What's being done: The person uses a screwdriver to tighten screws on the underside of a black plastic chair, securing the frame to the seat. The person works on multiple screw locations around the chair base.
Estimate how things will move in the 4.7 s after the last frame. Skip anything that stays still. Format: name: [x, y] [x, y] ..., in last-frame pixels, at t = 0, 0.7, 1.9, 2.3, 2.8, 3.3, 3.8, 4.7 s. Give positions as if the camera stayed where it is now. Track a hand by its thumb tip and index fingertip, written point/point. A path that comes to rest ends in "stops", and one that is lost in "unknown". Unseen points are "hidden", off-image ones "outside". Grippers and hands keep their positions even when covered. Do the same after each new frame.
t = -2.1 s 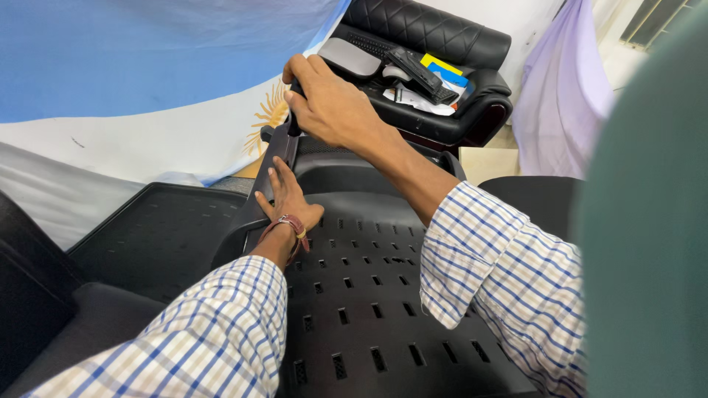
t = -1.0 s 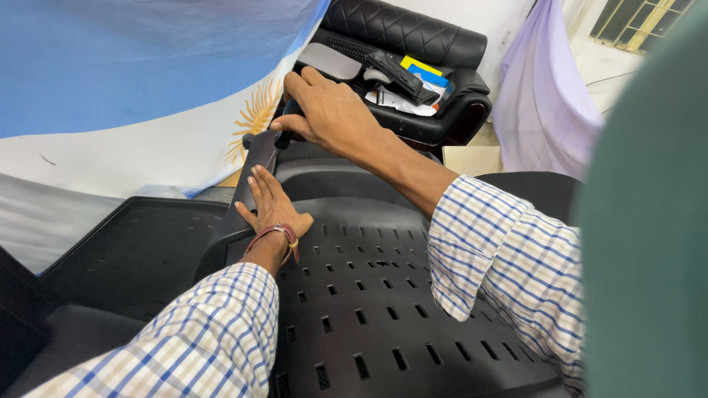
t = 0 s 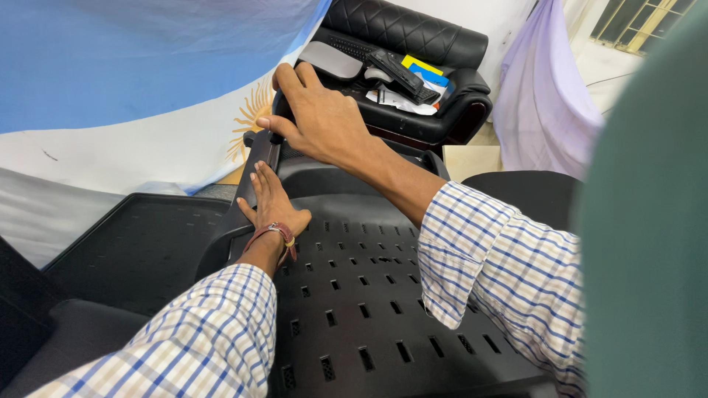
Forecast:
left hand: [302, 219]/[261, 163] [308, 201]/[259, 165] [312, 212]/[262, 167] [312, 210]/[263, 167] [310, 212]/[262, 167] [308, 214]/[260, 167] [306, 214]/[259, 167] [295, 217]/[251, 168]
right hand: [263, 120]/[286, 86] [274, 126]/[277, 88] [286, 121]/[275, 85] [265, 104]/[312, 103] [286, 115]/[289, 103] [287, 109]/[305, 71] [282, 115]/[286, 75] [286, 133]/[301, 105]

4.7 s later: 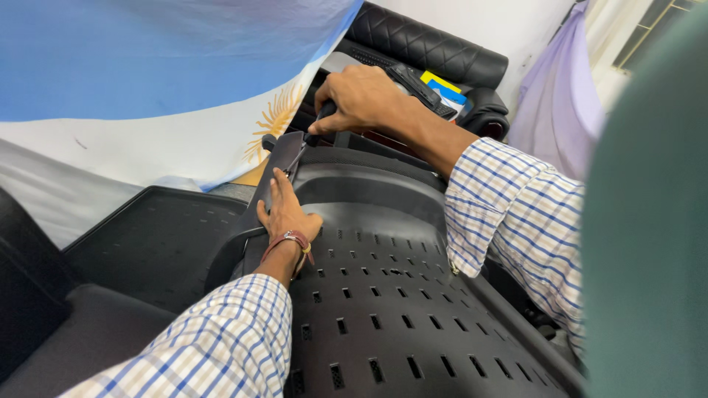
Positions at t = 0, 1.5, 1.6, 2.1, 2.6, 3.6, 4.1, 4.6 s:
black-handled screwdriver: [313, 135] [305, 126] [306, 128] [309, 132] [302, 126] [306, 129] [301, 126] [299, 127]
left hand: [312, 219]/[273, 170] [306, 216]/[269, 169] [307, 215]/[268, 167] [309, 215]/[265, 165] [305, 211]/[270, 164] [285, 174]/[283, 166] [293, 168]/[284, 164] [293, 170]/[282, 170]
right hand: [312, 136]/[326, 111] [332, 121]/[318, 118] [329, 124]/[314, 116] [332, 133]/[319, 122] [305, 124]/[302, 79] [319, 106]/[337, 85] [324, 104]/[302, 81] [316, 96]/[302, 67]

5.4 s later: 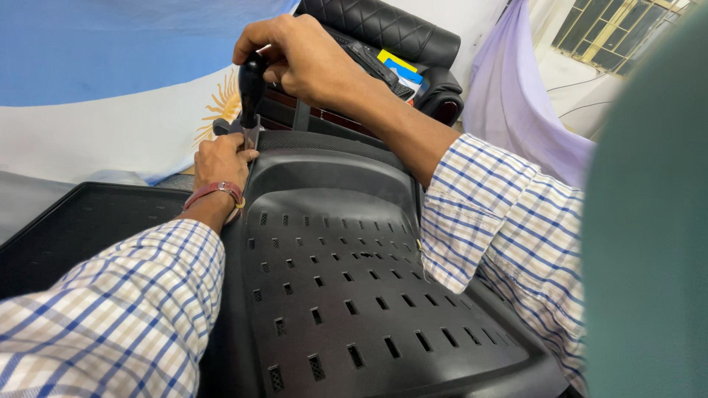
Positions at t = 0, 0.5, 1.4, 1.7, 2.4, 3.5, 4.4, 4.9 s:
black-handled screwdriver: [249, 108] [258, 112] [250, 112] [255, 114] [251, 107] [255, 112] [265, 122] [255, 112]
left hand: [257, 151]/[248, 147] [260, 158]/[243, 151] [241, 152]/[245, 149] [252, 159]/[244, 153] [250, 148]/[239, 139] [249, 161]/[243, 147] [252, 155]/[246, 142] [254, 151]/[247, 145]
right hand: [271, 70]/[237, 55] [262, 80]/[253, 46] [272, 86]/[249, 59] [237, 80]/[295, 75] [241, 64]/[275, 45] [244, 77]/[276, 46] [253, 99]/[299, 86] [273, 90]/[258, 60]

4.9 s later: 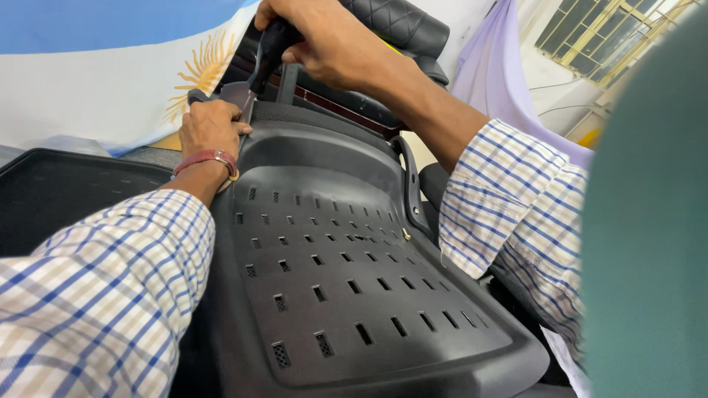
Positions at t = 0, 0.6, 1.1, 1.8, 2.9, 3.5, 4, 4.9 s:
black-handled screwdriver: [259, 82] [267, 85] [263, 79] [264, 85] [280, 73] [282, 81] [261, 56] [267, 64]
left hand: [248, 126]/[240, 120] [254, 118]/[249, 112] [248, 121]/[245, 119] [242, 111]/[246, 107] [254, 147]/[235, 129] [253, 152]/[240, 119] [251, 105]/[259, 105] [249, 112]/[256, 101]
right hand: [281, 59]/[266, 23] [268, 39]/[324, 49] [284, 76]/[282, 29] [271, 68]/[316, 55] [278, 33]/[326, 40] [293, 80]/[305, 52] [244, 42]/outside [304, 48]/[285, 41]

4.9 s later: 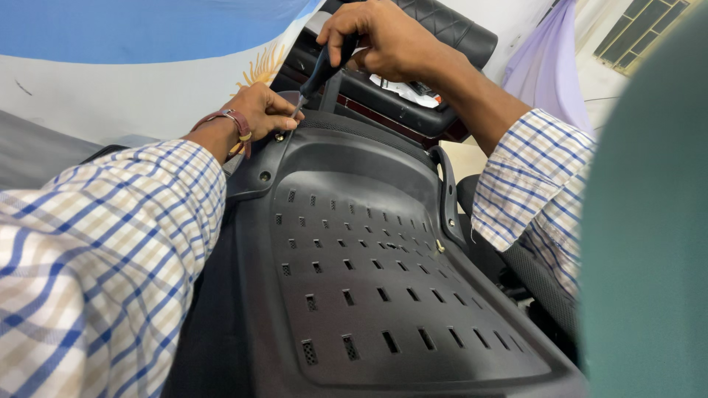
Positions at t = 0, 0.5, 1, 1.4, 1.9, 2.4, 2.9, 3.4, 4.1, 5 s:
left hand: [294, 125]/[301, 115] [291, 156]/[270, 106] [277, 142]/[265, 134] [292, 147]/[282, 145] [291, 151]/[279, 125] [284, 139]/[279, 128] [285, 136]/[283, 134] [284, 134]/[281, 122] [297, 129]/[293, 120] [295, 133]/[287, 124]
right hand: [349, 67]/[333, 61] [342, 69]/[329, 39] [348, 77]/[343, 46] [340, 48]/[360, 33] [330, 50]/[344, 18] [332, 45]/[337, 0] [313, 45]/[320, 13] [330, 42]/[335, 4] [330, 63]/[321, 38] [316, 79]/[323, 41]

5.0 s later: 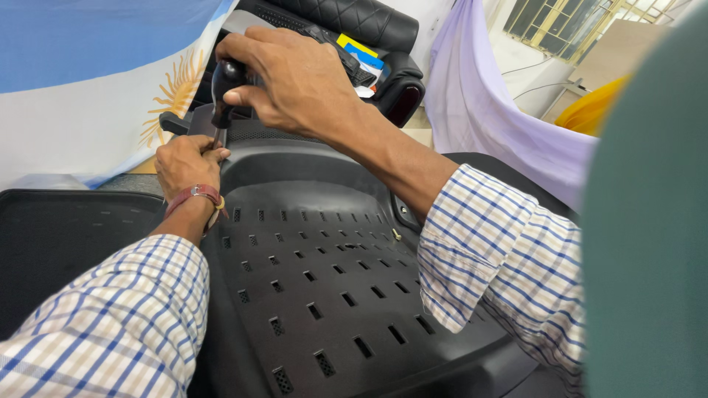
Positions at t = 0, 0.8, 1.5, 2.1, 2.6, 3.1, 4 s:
black-handled screwdriver: [222, 111] [232, 116] [234, 118] [231, 114] [240, 116] [230, 112] [242, 114]
left hand: [226, 151]/[216, 142] [223, 150]/[217, 140] [219, 146]/[218, 139] [223, 143]/[214, 134] [221, 144]/[214, 139] [219, 148]/[214, 142] [224, 154]/[170, 137]
right hand: [233, 101]/[233, 59] [250, 122]/[232, 81] [236, 136]/[228, 64] [215, 131]/[223, 76] [231, 97]/[268, 71] [233, 112]/[231, 69] [249, 117]/[257, 75]

